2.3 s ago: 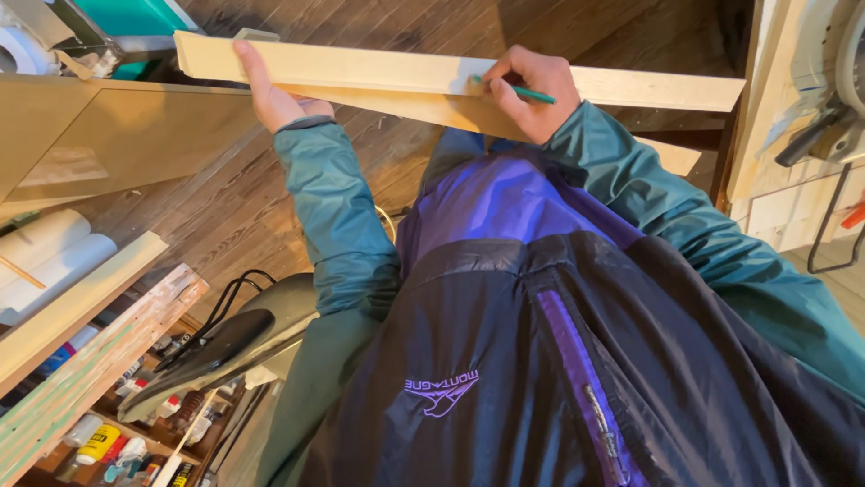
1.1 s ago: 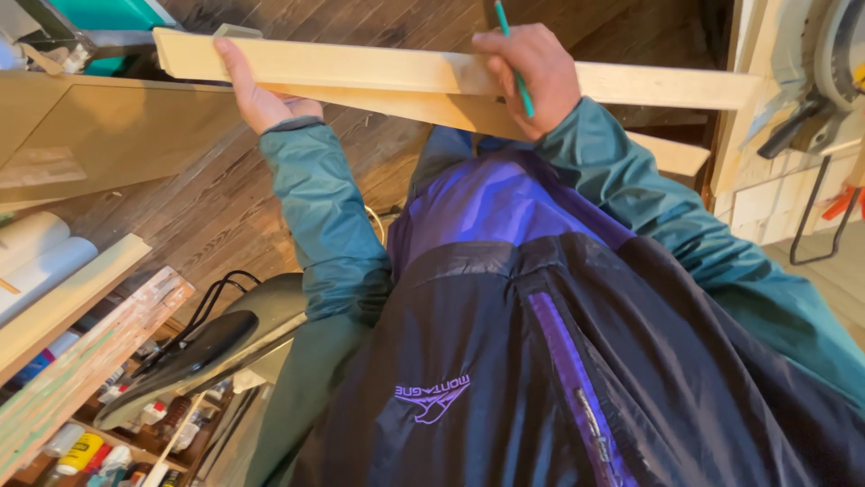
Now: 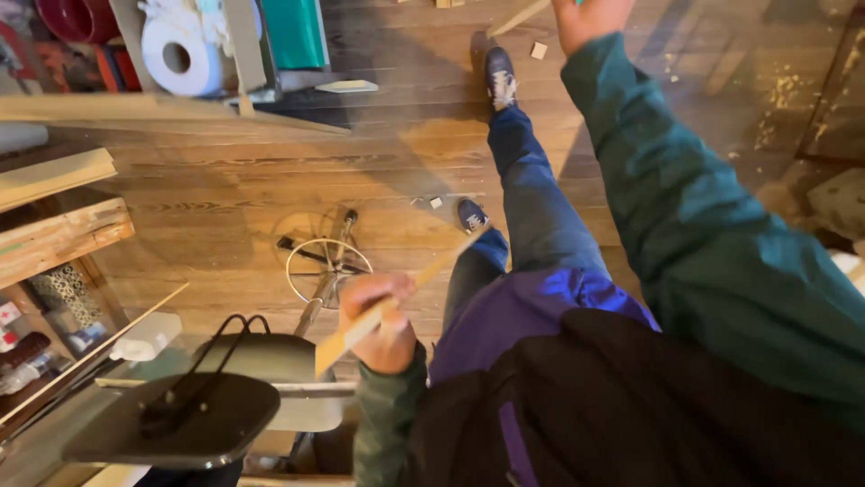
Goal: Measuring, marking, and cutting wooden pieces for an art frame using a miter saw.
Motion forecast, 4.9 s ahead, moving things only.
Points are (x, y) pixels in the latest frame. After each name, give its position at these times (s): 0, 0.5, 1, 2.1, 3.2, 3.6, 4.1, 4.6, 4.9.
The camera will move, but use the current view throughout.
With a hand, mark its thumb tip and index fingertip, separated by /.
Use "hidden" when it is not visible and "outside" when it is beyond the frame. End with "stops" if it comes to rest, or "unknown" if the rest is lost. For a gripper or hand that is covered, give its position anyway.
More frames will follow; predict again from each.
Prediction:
green pencil: hidden hidden hidden (651, 281) (634, 330) (619, 312) (590, 318) (749, 255) (756, 242)
short mitered wooden frame molding: hidden hidden outside (624, 80) (624, 80) (624, 80) hidden hidden hidden
flat thin wooden strip: (399, 298) (401, 155) (382, 121) (660, 300) (642, 320) (638, 294) (603, 313) (757, 252) (768, 238)
long L-profile wooden frame molding: hidden hidden hidden hidden (713, 262) (727, 253) (773, 285) (829, 295) (843, 291)
left hand: (402, 325)/(388, 288) (358, 179)/(355, 170) (346, 125)/(344, 126) (641, 139)/(639, 153) (762, 172)/(784, 184) (764, 185)/(766, 193) (846, 188)/(843, 201) outside outside

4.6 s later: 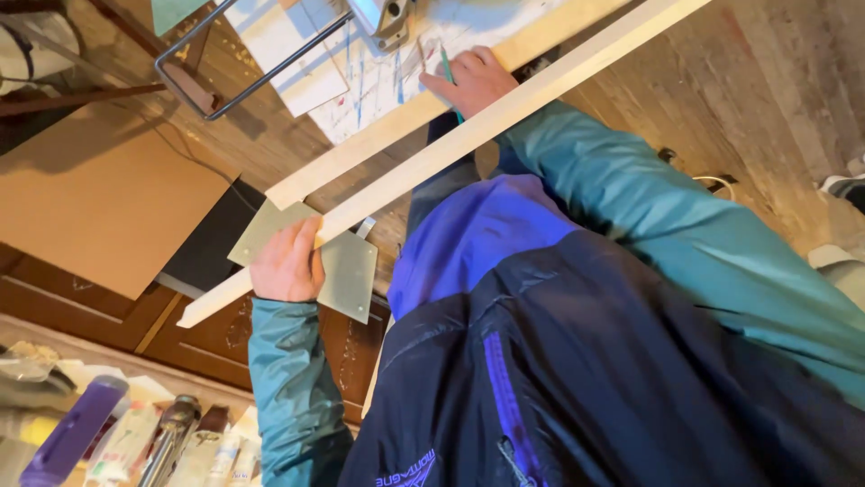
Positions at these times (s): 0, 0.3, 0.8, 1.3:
green pencil: (450, 78) (427, 66) (613, 122) (824, 101)
flat thin wooden strip: (446, 99) (419, 79) (463, 60) (463, 60)
long L-profile wooden frame molding: (453, 146) (441, 154) (456, 155) (588, 15)
left hand: (315, 244)/(316, 214) (312, 262)/(311, 233) (332, 200)/(328, 167) (710, 137)/(717, 69)
right hand: (451, 91)/(425, 73) (429, 83)/(401, 65) (583, 134)/(546, 90) (802, 86)/(782, 71)

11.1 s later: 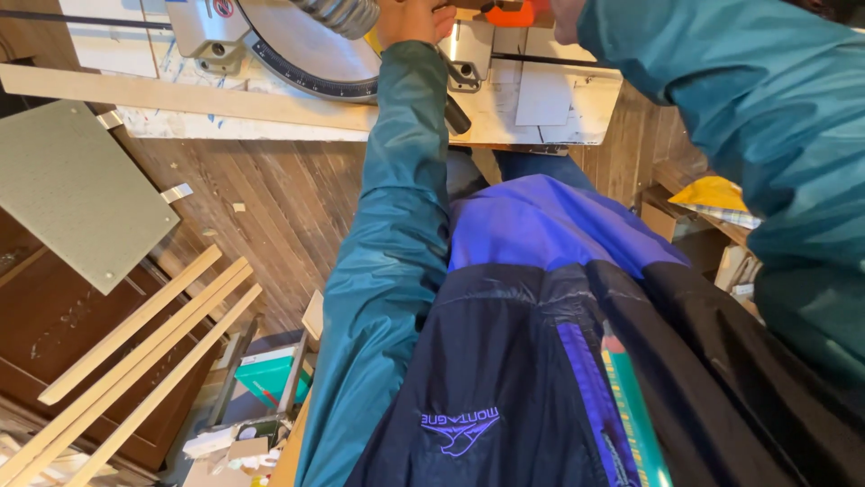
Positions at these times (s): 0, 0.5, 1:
long L-profile wooden frame molding: hidden (465, 7) (436, 12)
miter saw with orange handle: (345, 38) (333, 37) (317, 36)

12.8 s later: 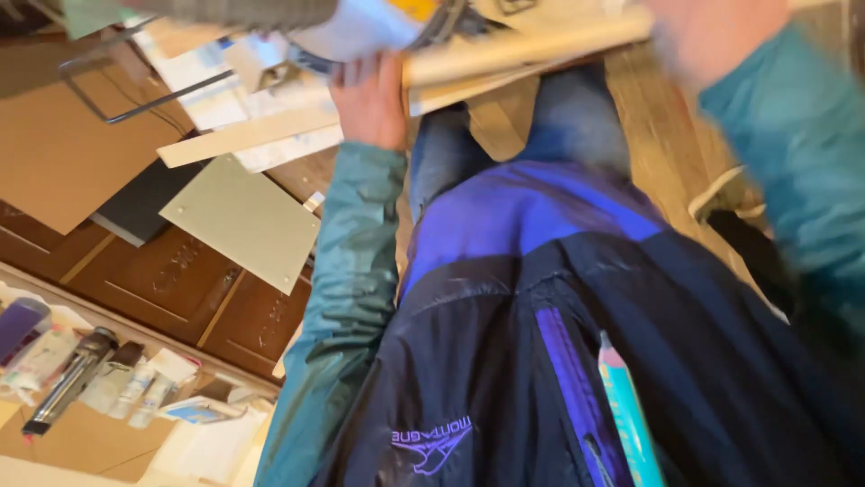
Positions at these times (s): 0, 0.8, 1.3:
long L-profile wooden frame molding: (500, 54) (380, 138) (364, 139)
left hand: (405, 79)/(399, 53) (277, 151)/(274, 141) (284, 166)/(274, 148)

